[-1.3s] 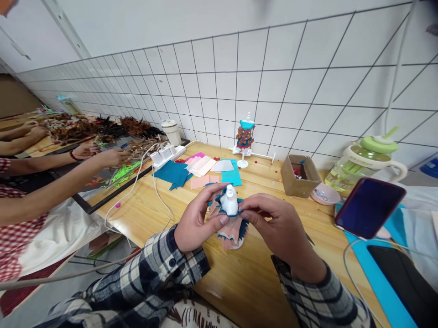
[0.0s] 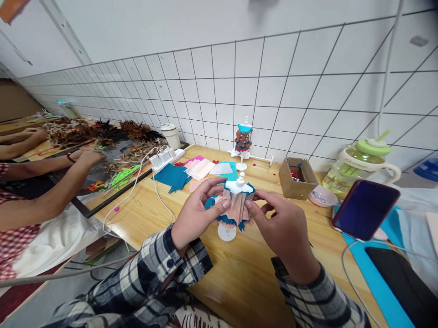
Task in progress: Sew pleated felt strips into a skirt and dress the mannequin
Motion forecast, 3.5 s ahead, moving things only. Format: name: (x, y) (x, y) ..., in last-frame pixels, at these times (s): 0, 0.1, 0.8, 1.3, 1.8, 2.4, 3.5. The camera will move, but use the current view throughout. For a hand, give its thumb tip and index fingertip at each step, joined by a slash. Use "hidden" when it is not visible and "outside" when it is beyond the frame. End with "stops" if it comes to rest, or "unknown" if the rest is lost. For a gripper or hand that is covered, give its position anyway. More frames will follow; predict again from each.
white mini mannequin in peach and teal pleated dress: (237, 202) (234, 203) (231, 203) (230, 204) (233, 209) (233, 209) (221, 210)
left hand: (230, 203)/(227, 180) (229, 202)/(226, 181) (226, 199)/(221, 182) (228, 201)/(222, 184) (228, 209)/(226, 189) (232, 208)/(229, 186) (213, 207)/(215, 190)
right hand: (249, 203)/(249, 195) (245, 207)/(245, 198) (250, 203)/(248, 197) (247, 207)/(254, 202) (239, 209)/(246, 205) (239, 209)/(246, 205) (233, 222)/(256, 189)

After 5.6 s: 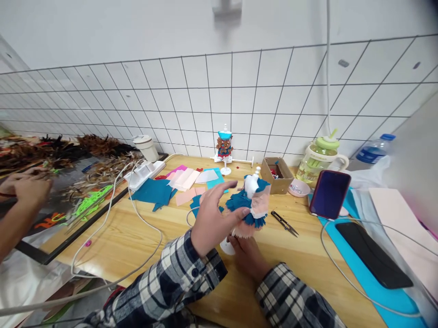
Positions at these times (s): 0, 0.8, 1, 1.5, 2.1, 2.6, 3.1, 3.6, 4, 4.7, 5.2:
white mini mannequin in peach and teal pleated dress: (250, 204) (255, 207) (254, 207) (252, 201) (247, 205) (243, 213) (251, 201) (244, 171) (239, 171) stops
peach felt strip: (186, 196) (186, 196) (186, 196) (186, 196) (186, 196) (186, 196) (186, 196) (178, 193) (169, 193) (255, 241) (243, 237)
left hand: (246, 208)/(239, 187) (239, 217)/(245, 212) (237, 214)/(244, 208) (221, 200)/(217, 186) (249, 200)/(244, 183) (244, 212)/(239, 188) (189, 200)/(189, 195) (184, 199)/(184, 201) (177, 200)/(177, 198) (240, 240)/(246, 241) (236, 239)/(240, 238)
right hand: (231, 236)/(225, 222) (234, 237)/(225, 228) (235, 235)/(228, 221) (238, 228)/(236, 233) (236, 230)/(231, 230) (234, 231)/(228, 223) (245, 216)/(242, 215) (237, 193)/(238, 198) (238, 203)/(236, 200) (252, 230)/(248, 218) (250, 233)/(244, 222)

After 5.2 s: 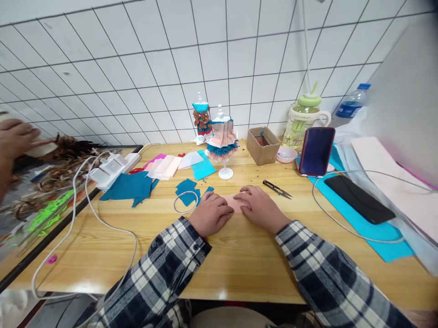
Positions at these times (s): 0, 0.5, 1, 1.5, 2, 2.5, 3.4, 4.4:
peach felt strip: (233, 204) (229, 203) (223, 206) stops
narrow jagged teal felt scrap: (209, 191) (209, 191) (194, 196) (188, 191) (219, 204) (224, 198) (191, 186) (175, 183)
wide teal felt strip: (187, 191) (187, 191) (187, 191) (187, 191) (187, 191) (187, 191) (187, 191) (160, 176)
left hand: (229, 215)/(233, 214) (222, 212)/(229, 212) (200, 199)/(195, 192) (197, 184)/(194, 191) (221, 202)/(215, 202) (204, 188)/(201, 190) (157, 178)/(157, 180) (157, 176)/(158, 175)
right hand: (243, 206)/(235, 197) (246, 203)/(239, 205) (244, 205)/(236, 203) (233, 211)/(227, 202) (232, 205)/(232, 203) (238, 199)/(238, 200) (247, 195)/(243, 192) (242, 208)/(236, 206)

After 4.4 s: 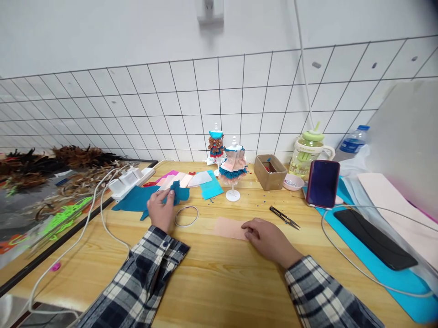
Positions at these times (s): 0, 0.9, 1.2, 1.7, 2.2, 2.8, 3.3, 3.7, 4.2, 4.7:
peach felt strip: (233, 229) (233, 229) (233, 229) (233, 229) (233, 229) (233, 229) (233, 229) (239, 227) (237, 217) (236, 219)
wide teal felt strip: (175, 192) (213, 223) (229, 236) (238, 229) (247, 244) (237, 249) (237, 244) (242, 246) (252, 237) (255, 232)
right hand: (249, 233)/(243, 230) (247, 229)/(242, 225) (237, 242)/(237, 209) (256, 230)/(254, 223) (265, 241)/(262, 233) (265, 239)/(259, 233) (256, 231)/(253, 228) (269, 227)/(267, 229) (274, 225)/(265, 214) (244, 249)/(242, 244)

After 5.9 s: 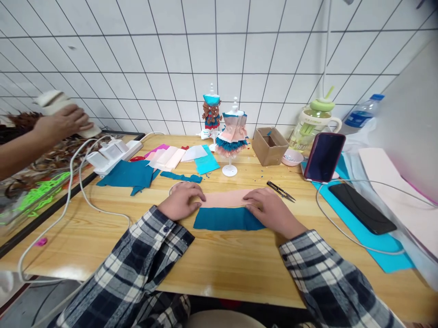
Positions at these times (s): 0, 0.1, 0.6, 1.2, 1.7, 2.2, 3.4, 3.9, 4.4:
peach felt strip: (225, 199) (229, 198) (235, 198) stops
wide teal felt strip: (229, 219) (229, 219) (229, 219) (229, 219) (240, 215) (239, 216) (231, 209) (230, 215) (229, 213)
left hand: (203, 202)/(205, 201) (206, 198)/(208, 195) (227, 215)/(231, 200) (225, 216)/(231, 200) (225, 214)/(229, 199) (220, 208)/(228, 200) (212, 198)/(211, 200) (212, 205)/(212, 204) (208, 202)/(211, 200)
right hand: (249, 204)/(247, 203) (253, 203)/(253, 202) (257, 204)/(259, 206) (256, 205)/(257, 207) (255, 203)/(255, 204) (257, 204)/(251, 205) (255, 199)/(253, 202) stops

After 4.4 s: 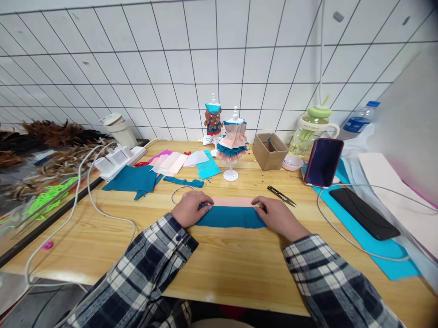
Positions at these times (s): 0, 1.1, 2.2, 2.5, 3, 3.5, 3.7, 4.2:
wide teal felt strip: (231, 217) (230, 215) (300, 199) (311, 210) stops
thin white tape roll: (183, 195) (183, 195) (184, 193) (187, 185) (202, 186) (240, 196) (236, 196) (228, 195)
left hand: (210, 206)/(213, 204) (205, 206)/(204, 203) (187, 202)/(182, 202) (181, 180)/(182, 185) (201, 195)/(201, 192) (238, 215)/(243, 204) (236, 212)/(239, 210) (233, 212)/(237, 208)
right hand: (258, 208)/(253, 205) (257, 205)/(257, 203) (274, 196)/(266, 185) (243, 213)/(239, 209) (245, 203)/(239, 195) (250, 201)/(245, 181) (247, 201)/(246, 181) (239, 205)/(239, 200)

